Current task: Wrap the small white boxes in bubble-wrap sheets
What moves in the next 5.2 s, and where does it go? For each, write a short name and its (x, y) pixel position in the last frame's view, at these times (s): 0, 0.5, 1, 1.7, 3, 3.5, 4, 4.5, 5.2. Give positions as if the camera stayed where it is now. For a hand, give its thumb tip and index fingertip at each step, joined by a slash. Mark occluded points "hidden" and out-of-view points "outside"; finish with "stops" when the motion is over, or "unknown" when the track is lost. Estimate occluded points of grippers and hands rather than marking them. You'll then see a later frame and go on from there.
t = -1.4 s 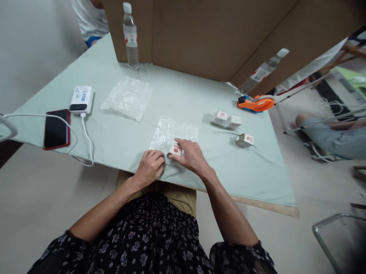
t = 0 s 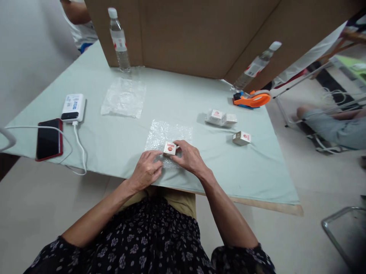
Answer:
left hand: (160, 166)/(162, 167) (162, 157)/(163, 158) (162, 154)/(165, 155) (161, 162)/(163, 163) (166, 152)/(166, 155) (167, 152)/(166, 156) (166, 153)/(165, 157) (153, 149)/(154, 150) (151, 153)/(146, 156)
right hand: (172, 155)/(171, 143) (172, 156)/(172, 144) (177, 154)/(174, 154) (167, 155)/(173, 149) (174, 154)/(174, 156) (172, 153)/(174, 156) (178, 151)/(176, 148) (173, 156)/(166, 155) (169, 155)/(167, 157)

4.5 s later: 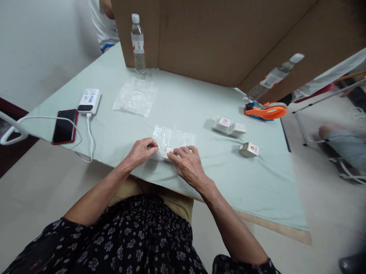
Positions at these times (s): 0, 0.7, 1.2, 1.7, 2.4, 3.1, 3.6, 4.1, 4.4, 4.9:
clear bubble-wrap sheet: (173, 142) (173, 143) (180, 141) (183, 148) (179, 145) (174, 141) (174, 144) (175, 143) (176, 148) (172, 156)
left hand: (157, 148)/(157, 149) (154, 152)/(149, 154) (167, 153)/(168, 152) (170, 156)/(171, 157) (169, 156)/(173, 157) (169, 157)/(174, 142) (170, 154)/(176, 145) (172, 155)/(177, 149) (171, 154)/(174, 147) (167, 155)/(171, 151)
right hand: (175, 157)/(168, 155) (171, 156)/(169, 158) (173, 158)/(168, 158) (194, 165)/(199, 155) (184, 156)/(184, 153) (174, 158)/(168, 154) (184, 150)/(185, 147) (174, 138)/(178, 142) (174, 144)/(174, 147) (171, 165)/(170, 150)

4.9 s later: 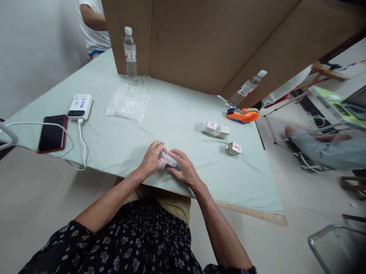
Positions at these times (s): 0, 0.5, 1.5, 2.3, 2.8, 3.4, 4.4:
small white box with red logo: (168, 160) (167, 156) (169, 153) (168, 155) (169, 156) (182, 157) (230, 151)
small white box with red logo: (233, 148) (233, 148) (233, 148) (233, 148) (233, 148) (233, 148) (240, 181)
clear bubble-wrap sheet: (168, 158) (167, 155) (169, 152) (168, 155) (168, 155) (181, 156) (228, 150)
left hand: (163, 157)/(167, 153) (167, 160)/(170, 148) (168, 155)/(171, 145) (169, 151)/(168, 145) (167, 152)/(169, 146) (180, 154)/(179, 148) (227, 146)/(223, 140)
right hand: (167, 166)/(166, 152) (172, 152)/(169, 156) (173, 140)/(172, 143) (167, 161)/(167, 151) (166, 160)/(167, 151) (176, 163)/(178, 151) (240, 184)/(242, 176)

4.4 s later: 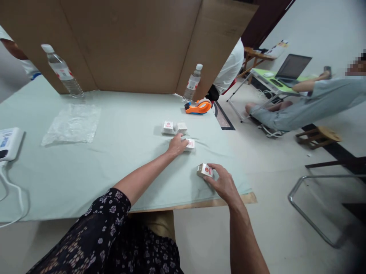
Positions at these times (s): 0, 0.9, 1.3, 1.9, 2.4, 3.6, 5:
small white box with red logo: (205, 171) (190, 166) (187, 166) (128, 165) (120, 170) (122, 172) (118, 169)
whitish bubble-wrap sheet: (73, 124) (76, 122) (121, 154) (121, 165) (119, 164) (121, 157) (121, 156)
left hand: (187, 141)/(184, 135) (79, 136)/(85, 136) (125, 177)/(131, 176) (117, 191)/(121, 190) (114, 182)/(117, 182) (118, 167)/(120, 169) (106, 171)/(98, 176)
right hand: (206, 175)/(207, 165) (187, 171)/(189, 160) (184, 170)/(188, 159) (127, 172)/(123, 159) (127, 174)/(126, 155) (128, 168)/(133, 171) (118, 176)/(116, 171)

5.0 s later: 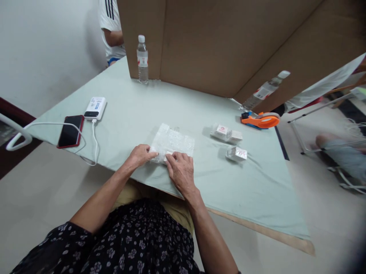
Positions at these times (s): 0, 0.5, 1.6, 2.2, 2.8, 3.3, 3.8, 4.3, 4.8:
small white box with red logo: (169, 156) (167, 157) (173, 162) (175, 162) (174, 163) (174, 163) (171, 165) (174, 165) (174, 163)
whitish bubble-wrap sheet: (172, 145) (176, 146) (179, 151) (179, 150) (177, 150) (175, 148) stops
left hand: (156, 153)/(149, 155) (159, 153)/(157, 153) (171, 161)/(171, 161) (172, 161)/(172, 158) (173, 159)/(173, 157) (172, 159)/(173, 158) (170, 160)/(173, 158) (172, 162)/(173, 158) (172, 162)/(176, 155)
right hand: (167, 161)/(166, 157) (166, 160)/(166, 156) (185, 165)/(193, 159) (178, 161)/(180, 156) (182, 165)/(189, 160) (178, 160)/(177, 165) (175, 166)/(168, 163) (178, 161)/(171, 160) (178, 153)/(173, 154)

